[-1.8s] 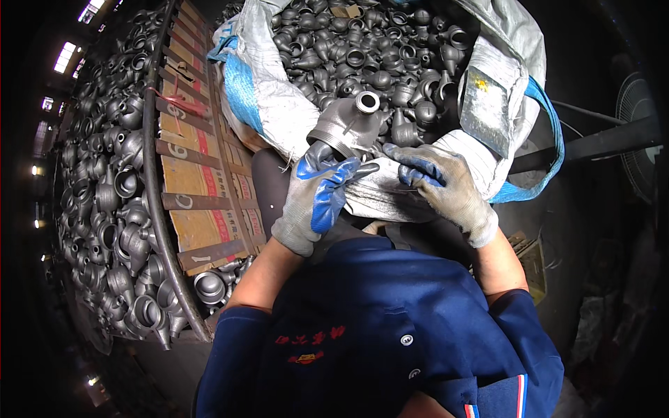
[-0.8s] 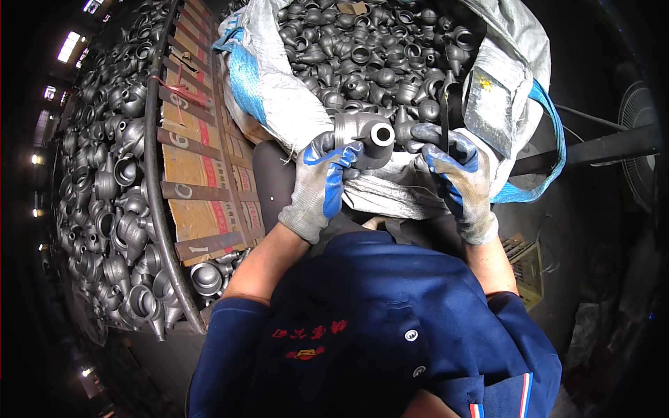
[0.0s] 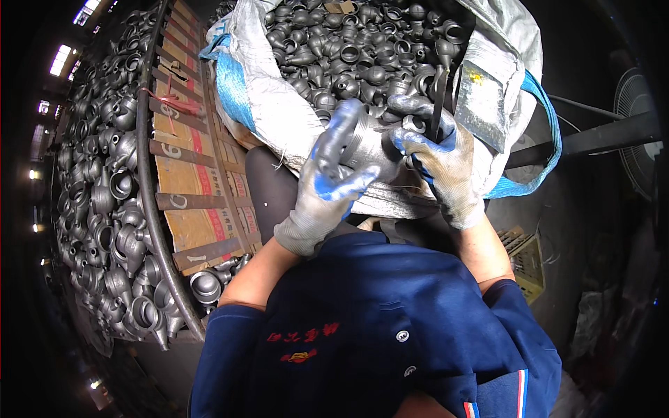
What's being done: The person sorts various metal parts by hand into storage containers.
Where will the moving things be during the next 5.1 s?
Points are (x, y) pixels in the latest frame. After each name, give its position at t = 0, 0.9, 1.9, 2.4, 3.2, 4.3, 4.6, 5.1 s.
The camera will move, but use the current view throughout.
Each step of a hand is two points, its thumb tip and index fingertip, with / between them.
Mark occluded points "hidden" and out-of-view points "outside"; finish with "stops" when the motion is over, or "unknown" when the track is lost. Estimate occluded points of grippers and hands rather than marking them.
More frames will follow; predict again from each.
grey cast metal valve body: (368, 144) (366, 127) (362, 129) (145, 71) hidden hidden hidden hidden
grey cast metal valve body: (148, 316) (148, 316) (148, 316) (148, 316) (148, 316) (213, 119) (358, 124) (358, 129)
thin metal scraper knife: (438, 104) (432, 104) (410, 119) (403, 131) (401, 122) (382, 99) (415, 64) (385, 112)
left hand: (378, 170)/(354, 111) (311, 132)/(321, 117) (332, 127)/(328, 106) (118, 76)/(119, 72) (132, 293)/(132, 289) (182, 112)/(188, 109) (321, 117)/(327, 103) (343, 145)/(354, 127)
right hand: (397, 139)/(398, 109) (416, 116)/(401, 108) (405, 120)/(387, 117) (404, 129)/(387, 132) (401, 144)/(391, 125) (383, 133)/(365, 121) (401, 99)/(390, 84) (370, 136)/(367, 98)

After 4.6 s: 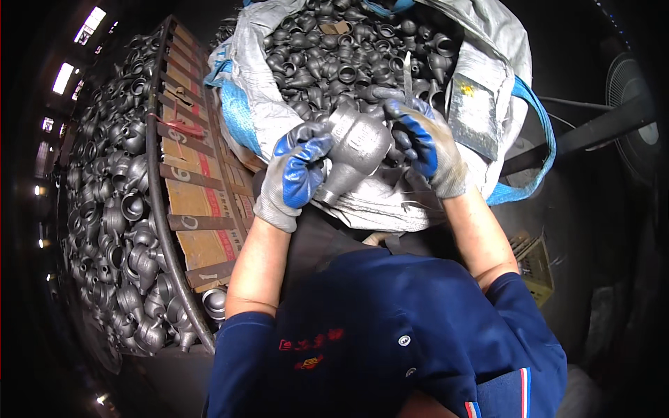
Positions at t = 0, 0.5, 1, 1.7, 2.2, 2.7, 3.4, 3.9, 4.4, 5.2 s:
grey cast metal valve body: (358, 146) (358, 151) (357, 148) (355, 159) (344, 146) (363, 150) (353, 161) (341, 154) stops
thin metal scraper knife: (408, 86) (381, 135) (393, 133) (403, 136) (402, 135) (398, 130) (401, 130) (381, 165) (376, 164) (374, 165)
left hand: (323, 142)/(328, 128) (344, 167)/(354, 149) (347, 180)/(344, 156) (331, 172)/(337, 149) (331, 171)/(331, 146) (348, 182)/(347, 159) (342, 175)/(345, 150) (333, 181)/(331, 150) (336, 180)/(335, 152) (337, 175)/(339, 155)
right hand: (396, 120)/(386, 106) (369, 158)/(364, 122) (396, 153)/(383, 160) (390, 172)/(379, 137) (392, 160)/(377, 152) (402, 155)/(387, 152) (393, 166)/(377, 135) (404, 186)/(394, 160) (413, 196)/(399, 172) (406, 194)/(390, 171)

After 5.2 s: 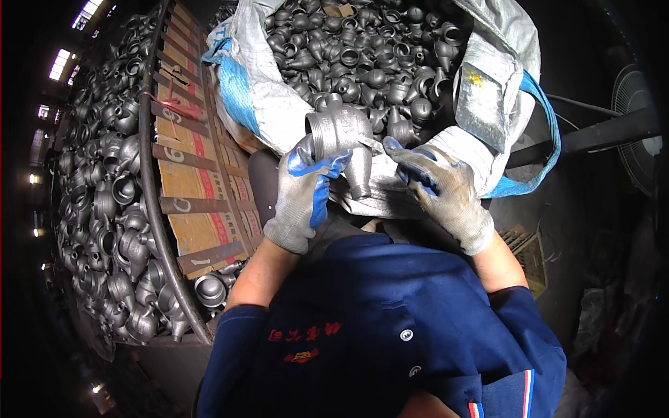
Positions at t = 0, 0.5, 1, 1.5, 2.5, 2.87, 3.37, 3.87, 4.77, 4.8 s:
grey cast metal valve body: (341, 136) (355, 141) (355, 138) (347, 137) (356, 139) (361, 138) (374, 147) (347, 102) hidden hidden
thin metal scraper knife: (378, 147) (379, 112) (387, 111) (389, 141) (407, 116) (414, 109) (430, 105) (435, 110) (403, 120) (401, 120)
left hand: (340, 156)/(341, 135) (358, 161)/(351, 141) (349, 163)/(349, 140) (349, 163)/(345, 142) (347, 170)/(348, 141) (346, 184)/(349, 148) (348, 156)/(351, 137) (321, 131)/(320, 112) (113, 261)/(114, 254) (123, 271)/(123, 263)
right hand: (411, 179)/(396, 154) (371, 148)/(385, 107) (379, 155)/(383, 109) (401, 163)/(379, 168) (404, 145)/(396, 146) (411, 143)/(387, 115) (412, 139)/(403, 108) (419, 127)/(414, 100) (407, 143)/(394, 139) (407, 142)/(394, 139)

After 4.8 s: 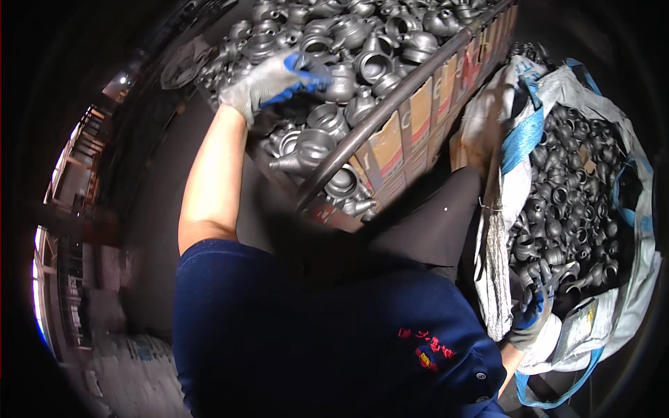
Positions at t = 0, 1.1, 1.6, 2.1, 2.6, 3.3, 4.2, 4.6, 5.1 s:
grey cast metal valve body: (311, 149) (563, 217) (558, 269) (551, 268) (546, 261) (538, 261) (540, 268) (543, 250) (538, 261)
thin metal scraper knife: (546, 276) (566, 279) (571, 295) (564, 294) (564, 294) (558, 290) (569, 292) (560, 295) (561, 290)
left hand: (321, 84)/(325, 80) (542, 171)/(556, 168) (557, 263)/(570, 260) (544, 272)/(557, 261) (525, 253)/(539, 246) (511, 241)/(529, 233) (532, 269)/(548, 262) (525, 257)/(543, 243) (522, 267)/(538, 256)
right hand: (532, 289)/(529, 278) (541, 277)/(556, 258) (550, 295)/(553, 282) (547, 297)/(544, 289) (542, 297)/(547, 285) (545, 297)/(538, 283) (550, 292)/(560, 271) (550, 300)/(544, 280) (543, 292)/(543, 283)

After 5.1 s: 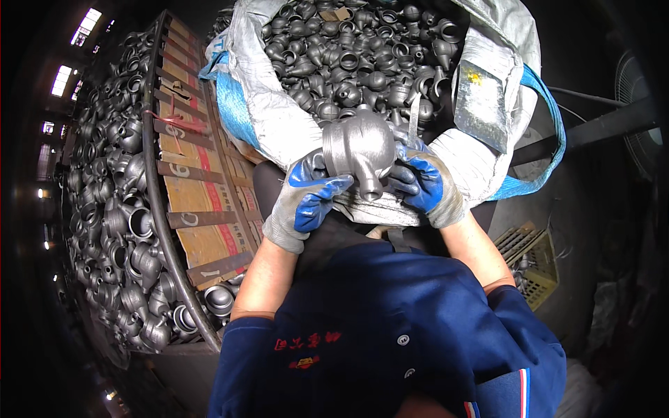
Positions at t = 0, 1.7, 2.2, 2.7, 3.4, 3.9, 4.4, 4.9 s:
grey cast metal valve body: (359, 147) (128, 310) hidden hidden hidden hidden hidden hidden
grey cast metal valve body: hidden hidden hidden (409, 113) (402, 137) (379, 72) (321, 118) (298, 155)
thin metal scraper knife: (414, 121) (401, 125) (399, 135) (425, 145) (417, 156) (429, 132) (401, 100) (408, 87)
left hand: (345, 181)/(348, 150) (118, 316)/(120, 317) (158, 211)/(154, 198) (380, 97)/(383, 95) (393, 134)/(392, 127) (344, 90)/(346, 85) (296, 135)/(303, 123) (326, 146)/(328, 123)
right hand: (403, 149)/(392, 145) (413, 152)/(394, 143) (399, 156)/(394, 136) (425, 164)/(411, 149) (421, 174)/(408, 161) (421, 154)/(411, 141) (393, 127)/(386, 124) (401, 121)/(389, 112)

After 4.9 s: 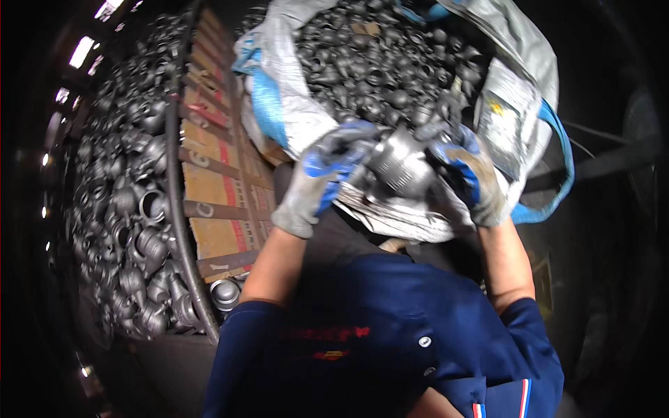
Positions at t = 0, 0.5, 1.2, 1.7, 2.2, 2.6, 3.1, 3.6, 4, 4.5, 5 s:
grey cast metal valve body: (400, 162) (376, 218) (324, 206) (283, 227) (391, 161) (394, 163) (394, 158) (408, 163) (406, 167) stops
thin metal scraper knife: (455, 117) (441, 117) (434, 121) (425, 140) (413, 165) (407, 166) (412, 184) (413, 194) (415, 195) (421, 168) (414, 174)
left hand: (371, 157)/(374, 136) (411, 187)/(423, 179) (377, 155)/(390, 161) (364, 165)/(365, 145) (371, 170)/(373, 148) (372, 169)/(380, 149) (372, 180)/(379, 155) (373, 178)/(371, 141) (373, 182)/(372, 147) (376, 188)/(378, 157) (374, 178)/(381, 156)
right hand: (444, 147)/(434, 136) (432, 150)/(423, 141) (415, 150)/(417, 111) (436, 177)/(431, 147) (432, 203)/(430, 171) (429, 209)/(424, 182) (433, 208)/(421, 190) (438, 214)/(422, 197) (441, 214)/(423, 196) (446, 203)/(434, 178) (442, 210)/(434, 185)

